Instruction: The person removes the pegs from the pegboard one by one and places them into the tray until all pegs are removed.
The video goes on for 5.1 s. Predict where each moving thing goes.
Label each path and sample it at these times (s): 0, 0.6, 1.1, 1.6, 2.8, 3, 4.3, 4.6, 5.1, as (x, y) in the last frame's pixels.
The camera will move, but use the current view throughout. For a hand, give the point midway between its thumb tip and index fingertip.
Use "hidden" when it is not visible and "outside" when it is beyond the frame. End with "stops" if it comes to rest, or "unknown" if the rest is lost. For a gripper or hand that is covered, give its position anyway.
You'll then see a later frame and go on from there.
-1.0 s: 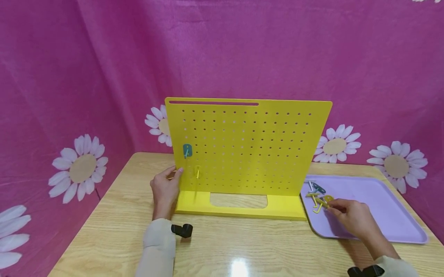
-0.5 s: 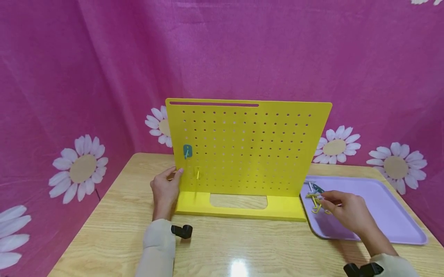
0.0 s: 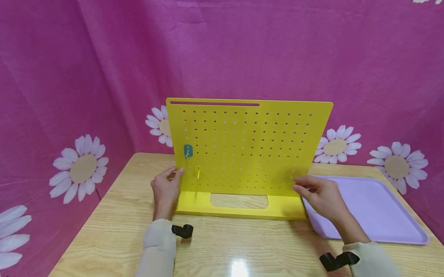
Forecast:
yellow hook peg: (198, 172) (198, 172) (198, 172) (198, 172) (203, 170) (210, 172) (307, 180) (320, 182) (324, 188)
right hand: (293, 182) (243, 178) (218, 178) (203, 178) (204, 178) (211, 179) (307, 187) (318, 188) (323, 193)

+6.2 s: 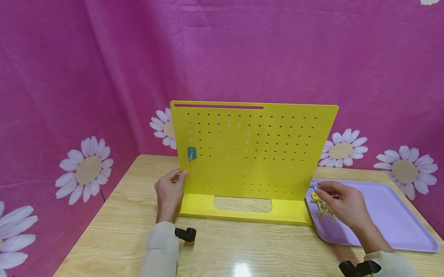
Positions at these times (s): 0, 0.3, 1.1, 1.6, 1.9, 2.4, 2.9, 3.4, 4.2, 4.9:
green hook peg: (191, 154) (191, 154) (191, 154) (191, 154) (191, 154) (192, 152) (192, 151) (197, 150) (248, 164) (305, 173)
right hand: (314, 186) (294, 180) (228, 168) (202, 163) (194, 160) (192, 160) (192, 160) (197, 159) (250, 173) (307, 182)

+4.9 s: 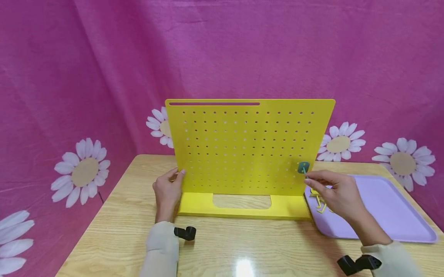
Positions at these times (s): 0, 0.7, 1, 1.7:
green hook peg: (303, 168) (331, 182) (331, 187) (326, 194)
right hand: (305, 178) (330, 187) (330, 192) (328, 194)

